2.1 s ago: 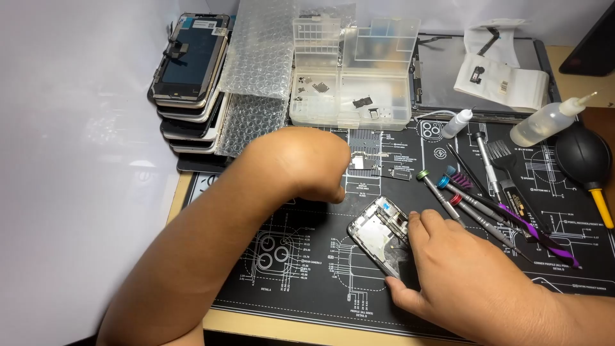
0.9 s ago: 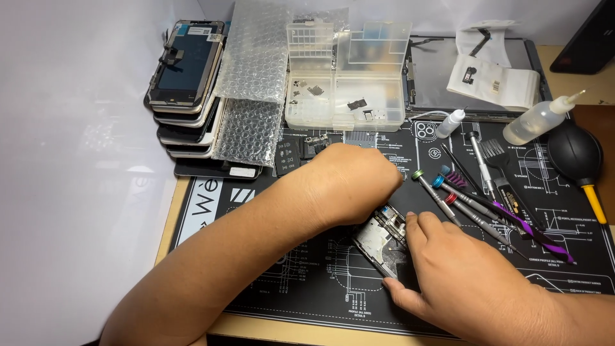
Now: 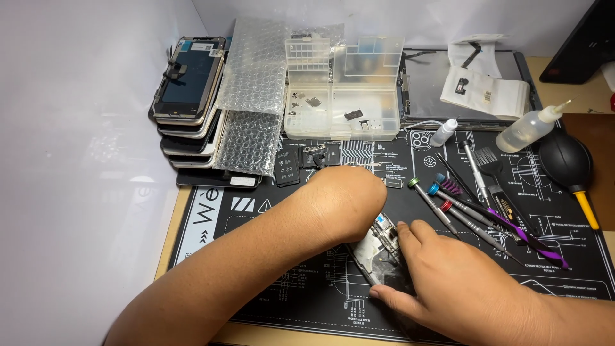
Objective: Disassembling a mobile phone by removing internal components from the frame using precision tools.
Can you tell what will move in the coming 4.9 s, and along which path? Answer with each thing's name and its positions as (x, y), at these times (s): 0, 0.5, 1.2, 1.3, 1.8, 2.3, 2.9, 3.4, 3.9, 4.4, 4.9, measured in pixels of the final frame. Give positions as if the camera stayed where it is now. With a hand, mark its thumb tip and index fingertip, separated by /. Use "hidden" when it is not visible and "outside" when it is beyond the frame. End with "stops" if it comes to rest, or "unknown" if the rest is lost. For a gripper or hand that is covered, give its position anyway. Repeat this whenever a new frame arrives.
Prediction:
opened phone frame: (386, 263) (383, 272) (379, 274) (378, 274) (380, 275) (380, 274) (379, 275) (385, 278) (398, 313) (363, 285) (331, 260)
left hand: (350, 230)/(356, 226) (351, 219)/(357, 221) (351, 230)/(369, 214) (348, 241)/(367, 214) (353, 240)/(367, 218) (355, 234)/(365, 217) (349, 243)/(364, 223) (366, 241)/(376, 229) (421, 261)/(371, 221) (418, 285)/(397, 216) (400, 312)/(406, 246)
right hand: (373, 293)/(400, 231) (399, 264)/(396, 229) (399, 269)/(401, 231) (425, 270)/(401, 229) (427, 272)/(401, 229) (427, 270)/(401, 229) (430, 272)/(400, 229) (454, 212)/(473, 217) (519, 194)/(545, 201) (497, 208)/(525, 205) (504, 200)/(529, 208)

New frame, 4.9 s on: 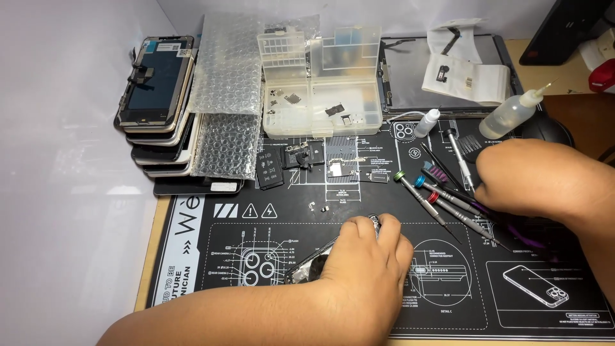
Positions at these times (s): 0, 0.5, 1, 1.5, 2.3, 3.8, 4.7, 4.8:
opened phone frame: (322, 261) (311, 255) (307, 252) (302, 252) (299, 243) stops
flat black pry tool with gold print: hidden hidden hidden hidden (411, 256) (397, 286) hidden hidden
left hand: (394, 310)/(397, 241) (377, 306)/(387, 218) (360, 290)/(367, 240) (361, 275)/(360, 233) (356, 300)/(366, 223) (364, 288)/(365, 228) (368, 286)/(365, 237) (366, 286)/(365, 238)
right hand: (492, 189)/(516, 195) (484, 195)/(509, 193) (487, 179)/(499, 178) (445, 276)/(449, 263) (398, 276)/(391, 264) (404, 293)/(398, 280) (408, 298)/(391, 283) (408, 296)/(391, 281)

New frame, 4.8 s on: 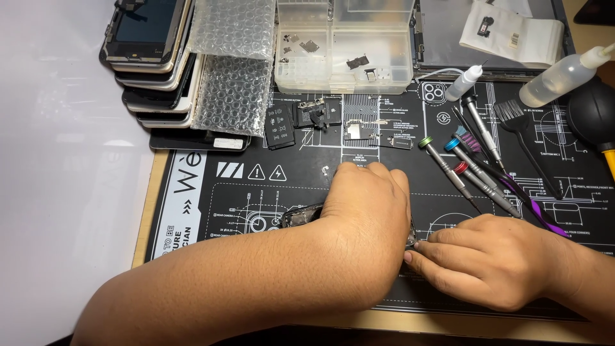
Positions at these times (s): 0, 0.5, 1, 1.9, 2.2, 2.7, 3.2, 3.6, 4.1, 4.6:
opened phone frame: (309, 215) (309, 216) (310, 214) (309, 215) (309, 213) (305, 213) (306, 217) (306, 216) (403, 229) (345, 252)
left hand: (381, 260)/(382, 210) (378, 264)/(382, 209) (377, 271)/(386, 212) (371, 264)/(379, 212) (370, 258)/(379, 213) (371, 252)/(377, 213) (370, 261)/(377, 215) (370, 267)/(381, 213) (392, 239)/(381, 199) (421, 217)/(382, 180)
right hand: (432, 275)/(413, 257) (428, 273)/(415, 256) (423, 278)/(418, 261) (423, 267)/(413, 251) (430, 264)/(407, 249) (431, 270)/(412, 254) (428, 262)/(411, 249) (424, 268)/(414, 253) (423, 259)/(430, 253) (429, 263)/(410, 249)

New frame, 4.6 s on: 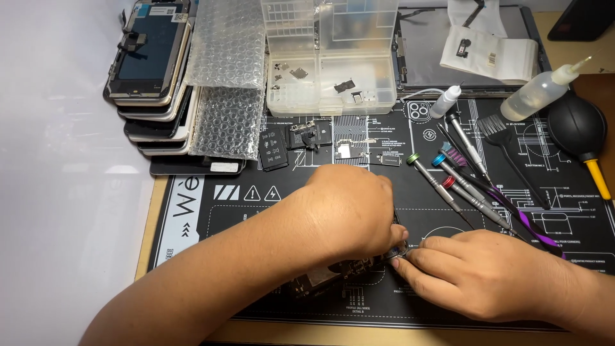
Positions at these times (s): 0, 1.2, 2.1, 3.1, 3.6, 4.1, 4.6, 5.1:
opened phone frame: (338, 269) (396, 242) stops
left hand: (409, 231)/(371, 197) (398, 236)/(376, 207) (368, 248)/(374, 229) (374, 251)/(377, 230) (379, 248)/(380, 226) (377, 251)/(376, 227) stops
right hand: (419, 277)/(401, 264) (425, 275)/(398, 259) (419, 270)/(403, 257) (416, 281)/(403, 267) (424, 295)/(401, 271) (421, 279)/(399, 265) (423, 291)/(402, 270) (415, 272)/(400, 259)

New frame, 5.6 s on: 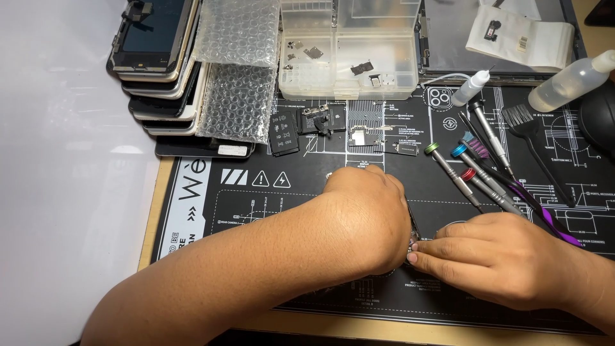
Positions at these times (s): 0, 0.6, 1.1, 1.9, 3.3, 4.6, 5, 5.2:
opened phone frame: (414, 235) (414, 238) (413, 240) (340, 274) (339, 275) (362, 258) (460, 221) (470, 215)
flat black pry tool with gold print: hidden hidden hidden hidden hidden (497, 199) (614, 154) (602, 158)
left hand: (388, 249)/(390, 221) (392, 240)/(389, 219) (385, 244)/(387, 223) (394, 240)/(388, 217) (394, 241)/(387, 215) (388, 224)/(394, 191) (451, 163)/(464, 151) (451, 164)/(470, 144)
right hand: (442, 271)/(416, 257) (434, 267)/(427, 255) (446, 264)/(430, 253) (434, 259)/(424, 252) (433, 261)/(429, 254) (482, 205)/(504, 166) (565, 162)/(575, 153) (534, 170)/(579, 160)

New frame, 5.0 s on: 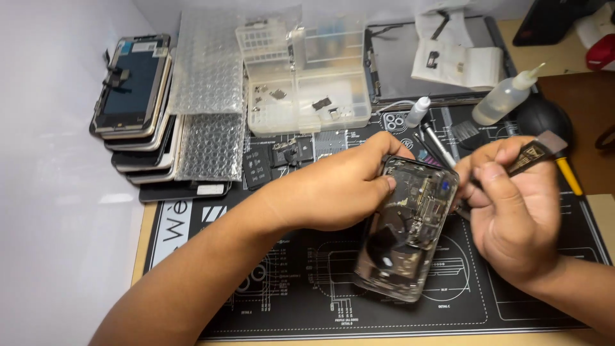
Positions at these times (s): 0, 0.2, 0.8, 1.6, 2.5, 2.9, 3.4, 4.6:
opened phone frame: (407, 231) (418, 224) (405, 229) (402, 236) (419, 267) (431, 278) (417, 266) (406, 267)
flat black pry tool with gold print: (524, 159) (517, 162) (479, 202) (472, 209) (438, 214) (426, 224) (432, 204) (412, 223)
left hand: (390, 180)/(406, 167) (392, 180)/(409, 161) (385, 154)/(393, 155) (392, 175)/(393, 175) (385, 208)/(363, 218) (368, 240)/(374, 245) (356, 238)/(365, 243) (352, 256)/(368, 243)
right hand: (489, 169)/(496, 161) (469, 178)/(500, 165) (432, 211)/(469, 209) (422, 220)/(457, 219) (412, 235)/(440, 232) (411, 252)/(439, 243) (407, 220)/(427, 219) (391, 235)/(388, 221)

